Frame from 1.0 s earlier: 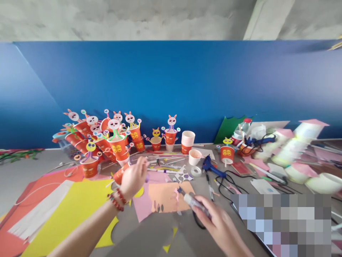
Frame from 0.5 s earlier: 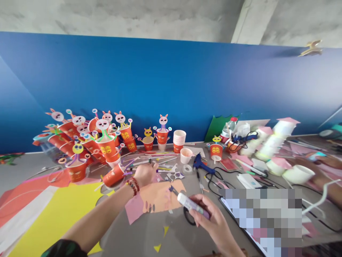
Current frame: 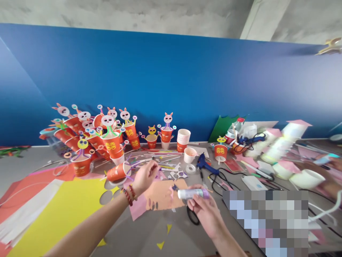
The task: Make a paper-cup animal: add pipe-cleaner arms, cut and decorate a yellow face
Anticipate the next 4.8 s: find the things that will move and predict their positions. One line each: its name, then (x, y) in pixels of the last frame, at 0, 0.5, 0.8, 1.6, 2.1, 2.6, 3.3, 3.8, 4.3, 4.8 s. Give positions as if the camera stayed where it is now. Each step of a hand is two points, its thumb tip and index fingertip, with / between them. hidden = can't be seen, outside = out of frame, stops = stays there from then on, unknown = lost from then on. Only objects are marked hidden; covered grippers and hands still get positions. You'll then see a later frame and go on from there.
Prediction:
white and purple glue stick: (193, 193) (177, 179) (169, 189) (165, 192) stops
left hand: (158, 167)/(159, 170) (155, 184)/(152, 191) (154, 185)/(153, 191) (151, 193)/(158, 190) (152, 194)/(160, 187) (152, 193)/(161, 186) (152, 194)/(161, 187) (151, 193)/(161, 187) (151, 194)/(160, 188) (151, 191)/(160, 191)
right hand: (194, 192)/(192, 188) (171, 182)/(172, 179) (164, 190)/(163, 186) (163, 193)/(158, 187) stops

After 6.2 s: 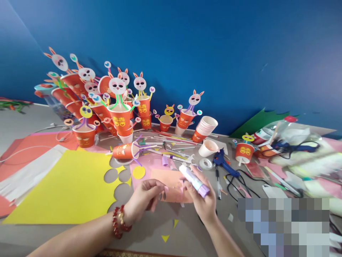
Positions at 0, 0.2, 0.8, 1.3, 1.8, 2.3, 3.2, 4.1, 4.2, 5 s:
white and purple glue stick: (194, 181) (187, 187) (179, 202) (189, 188) (193, 180) (187, 181) (185, 181) (188, 183) (188, 183) (181, 188)
yellow paper circle: (139, 172) (139, 172) (139, 172) (139, 172) (139, 173) (165, 186) stops
small pink paper oval: (164, 189) (166, 191) (166, 202) hidden hidden hidden hidden hidden hidden hidden
left hand: (165, 184)/(166, 194) (166, 186)/(166, 196) (166, 197)/(166, 205) (162, 191)/(163, 190) (139, 177)/(136, 166) (169, 192)/(163, 181) (169, 179)/(167, 179) (172, 183)/(168, 182) (170, 179)/(167, 180) (172, 186)/(166, 188)
right hand: (188, 183)/(187, 170) (179, 190)/(179, 182) (175, 201)/(168, 198) (180, 190)/(181, 182) (184, 184)/(186, 173) (179, 183)/(180, 173) (179, 184)/(179, 175) (182, 185)/(181, 177) (182, 185)/(181, 177) (178, 191)/(175, 181)

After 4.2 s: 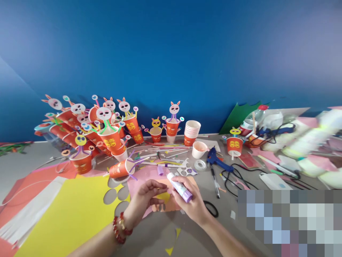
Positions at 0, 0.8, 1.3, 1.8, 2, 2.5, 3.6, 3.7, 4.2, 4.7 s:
white and purple glue stick: (180, 187) (175, 193) (175, 190) (171, 190) (168, 189) (166, 191) (172, 184) (170, 187) (167, 197) (181, 189)
left hand: (162, 187)/(161, 188) (166, 193)/(162, 197) (163, 205)/(166, 207) (158, 215)/(163, 210) (156, 213)/(161, 207) (155, 211)/(161, 203) (153, 212)/(161, 207) (153, 212)/(160, 207) (153, 212)/(162, 207) (148, 185)/(157, 185)
right hand: (175, 191)/(172, 182) (173, 197)/(167, 188) (172, 193)/(168, 184) (169, 191)/(164, 184) (168, 192)/(161, 184) (167, 194)/(158, 186) (169, 187)/(165, 178) (168, 190)/(162, 182) (168, 200)/(155, 190) (173, 191)/(172, 179)

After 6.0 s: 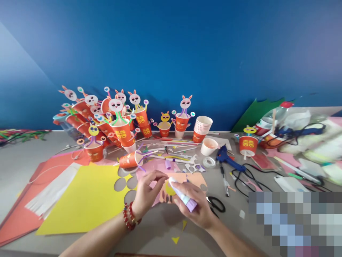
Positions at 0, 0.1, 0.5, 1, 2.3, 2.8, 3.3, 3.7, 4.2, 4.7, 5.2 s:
white and purple glue stick: (183, 195) (182, 195) (185, 195) (184, 195) (185, 194) (187, 192) (186, 192) (186, 194) (184, 195) (182, 195) (186, 186)
small pink paper oval: (167, 179) (167, 179) hidden hidden hidden hidden hidden hidden (170, 181) (168, 182) (171, 187)
left hand: (164, 177)/(168, 179) (165, 178)/(168, 179) (165, 185)/(173, 179) (164, 184)/(172, 180) (165, 184)/(173, 179) (166, 185)/(174, 180) (166, 184)/(174, 180) (168, 183)/(174, 179) (169, 182)/(172, 181) (167, 180)/(170, 181) (171, 184)/(173, 189)
right hand: (178, 198)/(171, 185) (177, 199)/(170, 185) (181, 197)/(172, 188) (181, 197)/(173, 188) (182, 195)/(174, 187) (182, 195)/(175, 185) (182, 195)/(174, 186) (181, 195)/(174, 186) (180, 197)/(173, 187) (178, 198)/(170, 188) (180, 190)/(178, 178)

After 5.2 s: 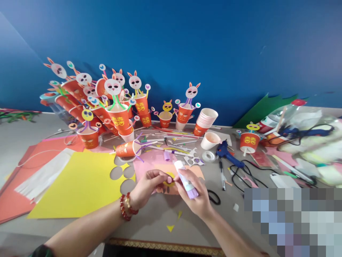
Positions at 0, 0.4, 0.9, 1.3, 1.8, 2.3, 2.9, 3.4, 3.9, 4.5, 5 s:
white and purple glue stick: (186, 180) (181, 187) (185, 169) (178, 173) (177, 171) (177, 170) (177, 169) (179, 168) (181, 169) (188, 168) (198, 168)
left hand: (170, 176)/(171, 182) (172, 183)/(171, 188) (170, 198)/(173, 195) (167, 199)/(172, 191) (167, 198)/(171, 191) (167, 197)/(171, 191) (167, 197)/(171, 191) (166, 198)/(169, 191) (167, 197)/(172, 188) (171, 209)/(178, 186) (164, 187)/(173, 176)
right hand: (179, 184)/(179, 172) (177, 188)/(172, 181) (179, 175)/(179, 161) (175, 177)/(172, 166) (173, 176)/(171, 165) (173, 176)/(171, 165) (174, 175)/(171, 164) (178, 174)/(176, 162) (180, 174)/(176, 165) (183, 171)/(182, 161) (190, 169)/(187, 159)

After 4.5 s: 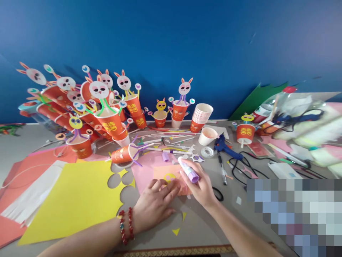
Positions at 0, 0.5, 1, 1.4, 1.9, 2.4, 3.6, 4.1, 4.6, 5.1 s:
white and purple glue stick: (189, 170) (195, 168) (205, 163) (205, 166) (200, 167) (200, 171) (193, 132) (193, 136) stops
purple glue stick cap: (166, 156) (166, 156) (166, 156) (170, 159) (177, 164) (175, 168) hidden hidden hidden hidden
left hand: (174, 212)/(180, 187) (166, 191)/(173, 179) (167, 195)/(176, 184) (160, 162)/(171, 157) (180, 169)/(184, 163) (180, 174)/(184, 168) (197, 136)/(192, 135) (182, 165)/(183, 162) (168, 188)/(177, 172) (167, 187)/(171, 168)
right hand: (184, 172)/(181, 161) (191, 170)/(187, 159) (205, 163)/(197, 160) (207, 164)/(204, 172) (201, 166)/(197, 170) (201, 172)/(197, 169) (183, 177)/(183, 181) (194, 168)/(191, 172) (183, 179)/(178, 180) (187, 191)/(181, 187)

